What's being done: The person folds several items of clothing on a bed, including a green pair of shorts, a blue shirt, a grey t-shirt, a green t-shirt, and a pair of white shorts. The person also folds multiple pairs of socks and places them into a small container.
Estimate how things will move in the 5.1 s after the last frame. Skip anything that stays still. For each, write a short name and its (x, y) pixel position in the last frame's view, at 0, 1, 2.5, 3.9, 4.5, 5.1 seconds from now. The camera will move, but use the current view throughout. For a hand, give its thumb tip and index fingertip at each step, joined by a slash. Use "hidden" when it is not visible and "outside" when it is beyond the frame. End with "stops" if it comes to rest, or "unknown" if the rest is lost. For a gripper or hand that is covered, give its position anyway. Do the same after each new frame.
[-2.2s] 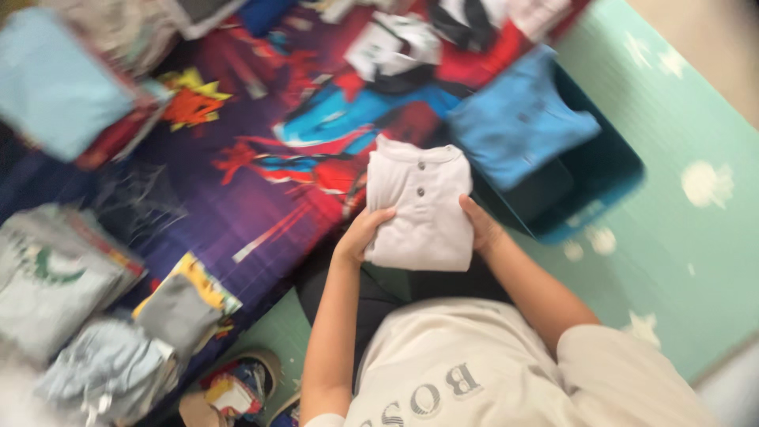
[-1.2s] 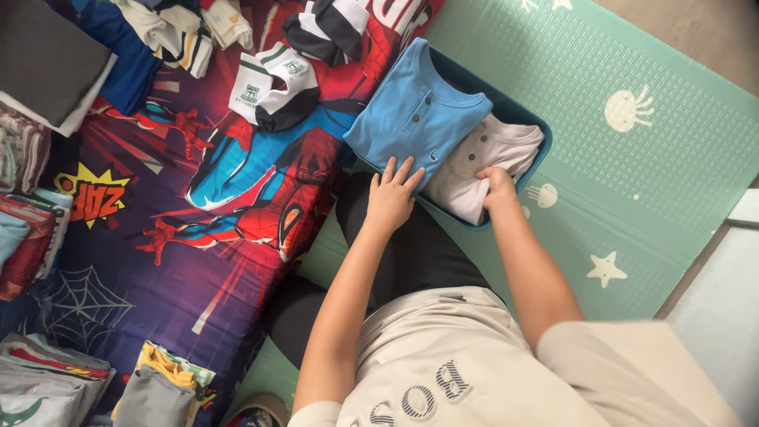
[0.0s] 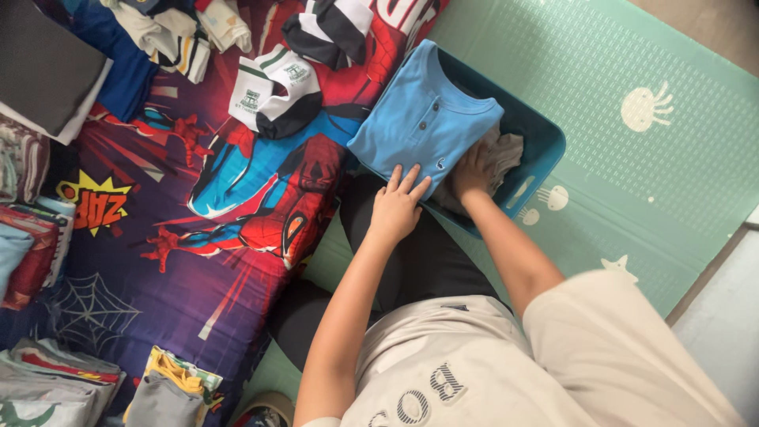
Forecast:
folded pale pink buttoned shirt: (496, 160) (421, 199) stops
white and black socks with green logo: (275, 93) (275, 93) (254, 221) (243, 228) (244, 229) (247, 257)
left hand: (417, 211)/(429, 178) (310, 195)/(285, 174) (250, 256)/(229, 246) (229, 259)/(230, 253) (243, 254)/(232, 261) (230, 266)/(255, 243)
right hand: (451, 171)/(468, 142) (250, 22)/(247, 4) (242, 121)/(242, 85) (258, 188)/(251, 180) (253, 185)/(248, 167) (275, 262)/(261, 258)

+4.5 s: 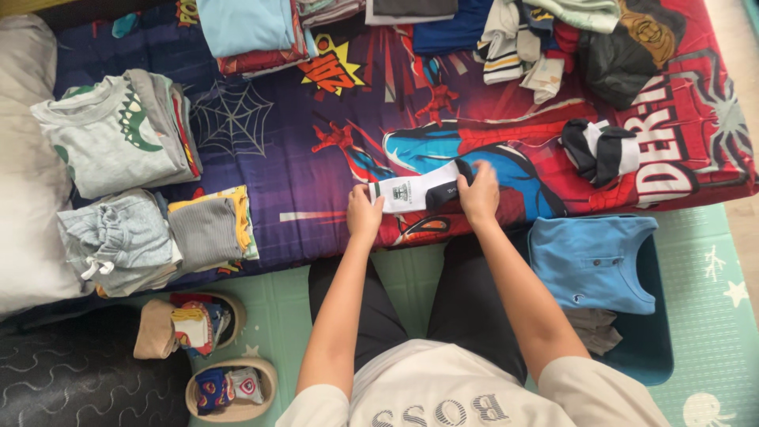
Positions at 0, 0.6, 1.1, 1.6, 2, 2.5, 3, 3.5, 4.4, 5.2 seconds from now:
white and black socks with green logo: (420, 190) (417, 211) (424, 200) (367, 240) (303, 329) (281, 365) (275, 393) (264, 396) (316, 380) (316, 380)
white and black socks with green logo: (599, 151) (599, 151) (599, 151) (599, 151) (599, 151) (599, 151) (599, 151) (599, 151) (599, 151) (587, 172)
small beige oval basket: (231, 389) (231, 389) (231, 389) (231, 389) (231, 413) (258, 399) (259, 399) (244, 411) (308, 385) (308, 385)
left hand: (381, 197)/(366, 192) (380, 197)/(406, 203) (417, 213)/(405, 204) (380, 246)/(379, 239) (298, 355)/(279, 371) (312, 356)/(308, 355) (298, 382)/(297, 383) (312, 373)/(286, 374) (445, 270)/(439, 251) (468, 262)/(465, 251)
right hand: (460, 175)/(474, 164) (417, 233)/(414, 220) (430, 199)/(441, 177) (381, 235)/(370, 220) (322, 298)/(318, 290) (308, 327)/(297, 320) (291, 362)/(281, 349) (293, 362)/(276, 349) (511, 217)/(504, 214) (606, 182)/(609, 176)

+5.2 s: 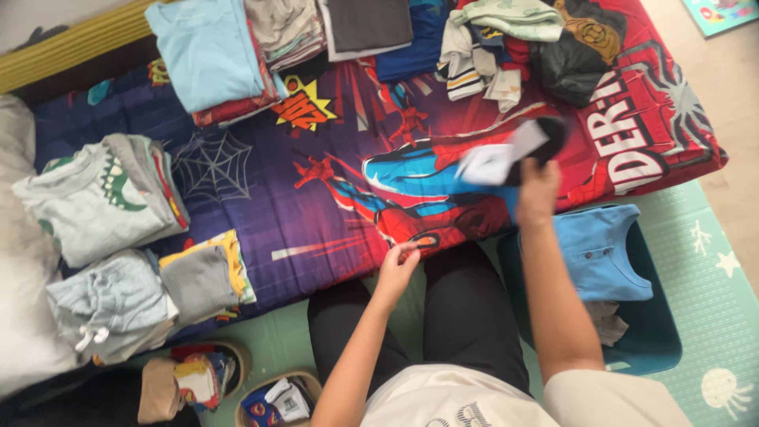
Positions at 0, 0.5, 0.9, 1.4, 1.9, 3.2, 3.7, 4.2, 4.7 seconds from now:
white and black socks with green logo: (512, 152) (383, 219) (374, 211) (369, 211) (387, 210) (384, 222) (383, 220) (314, 319) outside
left hand: (415, 254)/(414, 244) (373, 244)/(370, 239) (357, 230)/(357, 229) (364, 222)/(361, 222) (366, 228)/(363, 231) (369, 219)/(393, 224) (385, 224)/(377, 214) (338, 304)/(335, 294) (299, 421)/(289, 414)
right hand: (528, 159)/(530, 152) (423, 210)/(428, 206) (418, 190)/(415, 185) (404, 198)/(407, 185) (430, 193)/(444, 190) (401, 236)/(402, 228) (399, 213)/(392, 186) (340, 293)/(331, 284) (311, 347)/(305, 343)

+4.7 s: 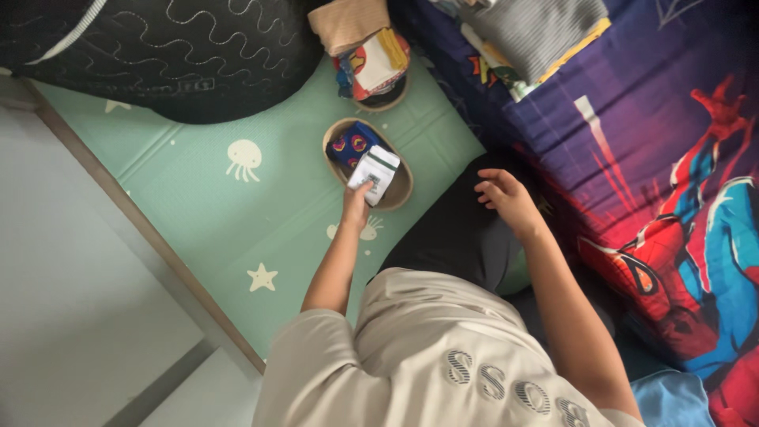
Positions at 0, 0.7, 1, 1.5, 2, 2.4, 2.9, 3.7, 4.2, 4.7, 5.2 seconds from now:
white and black socks with green logo: (374, 174) (384, 164) (396, 168) (413, 187) stops
white socks with black and yellow stripes: outside outside outside outside outside outside (677, 258) (654, 245) (693, 243) (696, 256) (669, 239)
left hand: (371, 184)/(369, 171) (394, 179)/(375, 149) (403, 189)/(380, 150) (583, 242)/(609, 216) (585, 254)/(619, 221) (589, 257)/(622, 223) (589, 226)/(586, 220) (582, 207)/(574, 195) (594, 195)/(609, 192) (585, 227)/(594, 222) (594, 267)/(642, 245)
right hand: (486, 184)/(480, 174) (482, 188)/(476, 179) (489, 191)/(484, 182) (639, 240)/(636, 232) outside (724, 268)/(729, 272) (696, 266)/(704, 265) (685, 249)/(689, 253) (665, 266)/(677, 257) (677, 277)/(683, 278) (660, 251)/(660, 257)

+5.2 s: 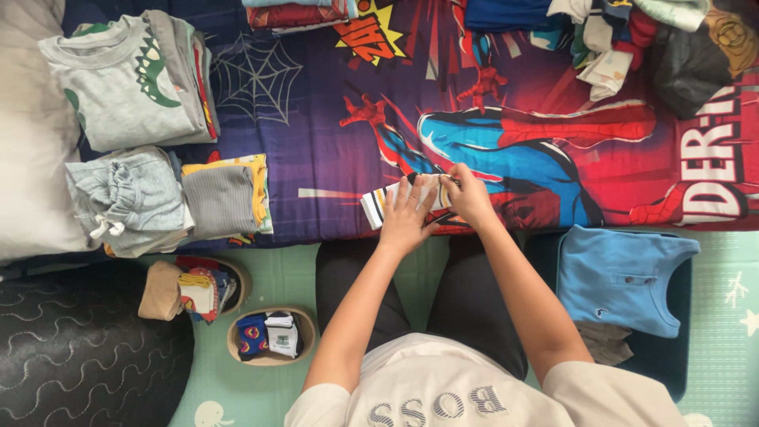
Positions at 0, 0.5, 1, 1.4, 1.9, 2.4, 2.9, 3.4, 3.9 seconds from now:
white socks with black and yellow stripes: (407, 199) (402, 201) (393, 201) (401, 199) (428, 191) (425, 193) (423, 195) (437, 182) (392, 212)
left hand: (437, 227)/(434, 187) (441, 207)/(430, 180) (411, 190)/(418, 189) (445, 212)/(420, 174) (402, 207)/(387, 189) (388, 211)/(389, 210) (391, 213)/(381, 197) (425, 189)/(415, 171) (380, 211)/(369, 201)
right hand: (443, 181)/(452, 179) (451, 183)/(447, 187) (419, 182)/(418, 173) (425, 189)/(445, 165) (459, 181)/(463, 175) (398, 238)/(404, 210) (410, 232)/(405, 215) (450, 176)/(461, 162) (397, 198)/(398, 188)

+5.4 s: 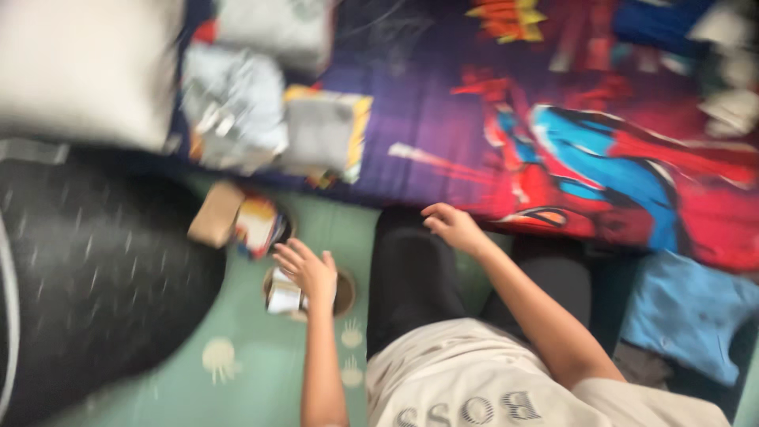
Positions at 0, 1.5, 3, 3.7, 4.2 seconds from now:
plain white ankle socks: hidden (738, 72) (561, 192) (566, 192) (412, 222)
navy and grey socks: hidden (757, 91) (689, 129) (689, 129) hidden
left hand: (327, 252)/(289, 239) (523, 216)/(526, 179) (495, 196)/(497, 195) (534, 207)/(519, 190) (406, 225)/(404, 220)
right hand: (429, 221)/(425, 213) (652, 130)/(664, 129) (504, 201)/(516, 185) (557, 196)/(554, 189) (493, 199)/(488, 193)

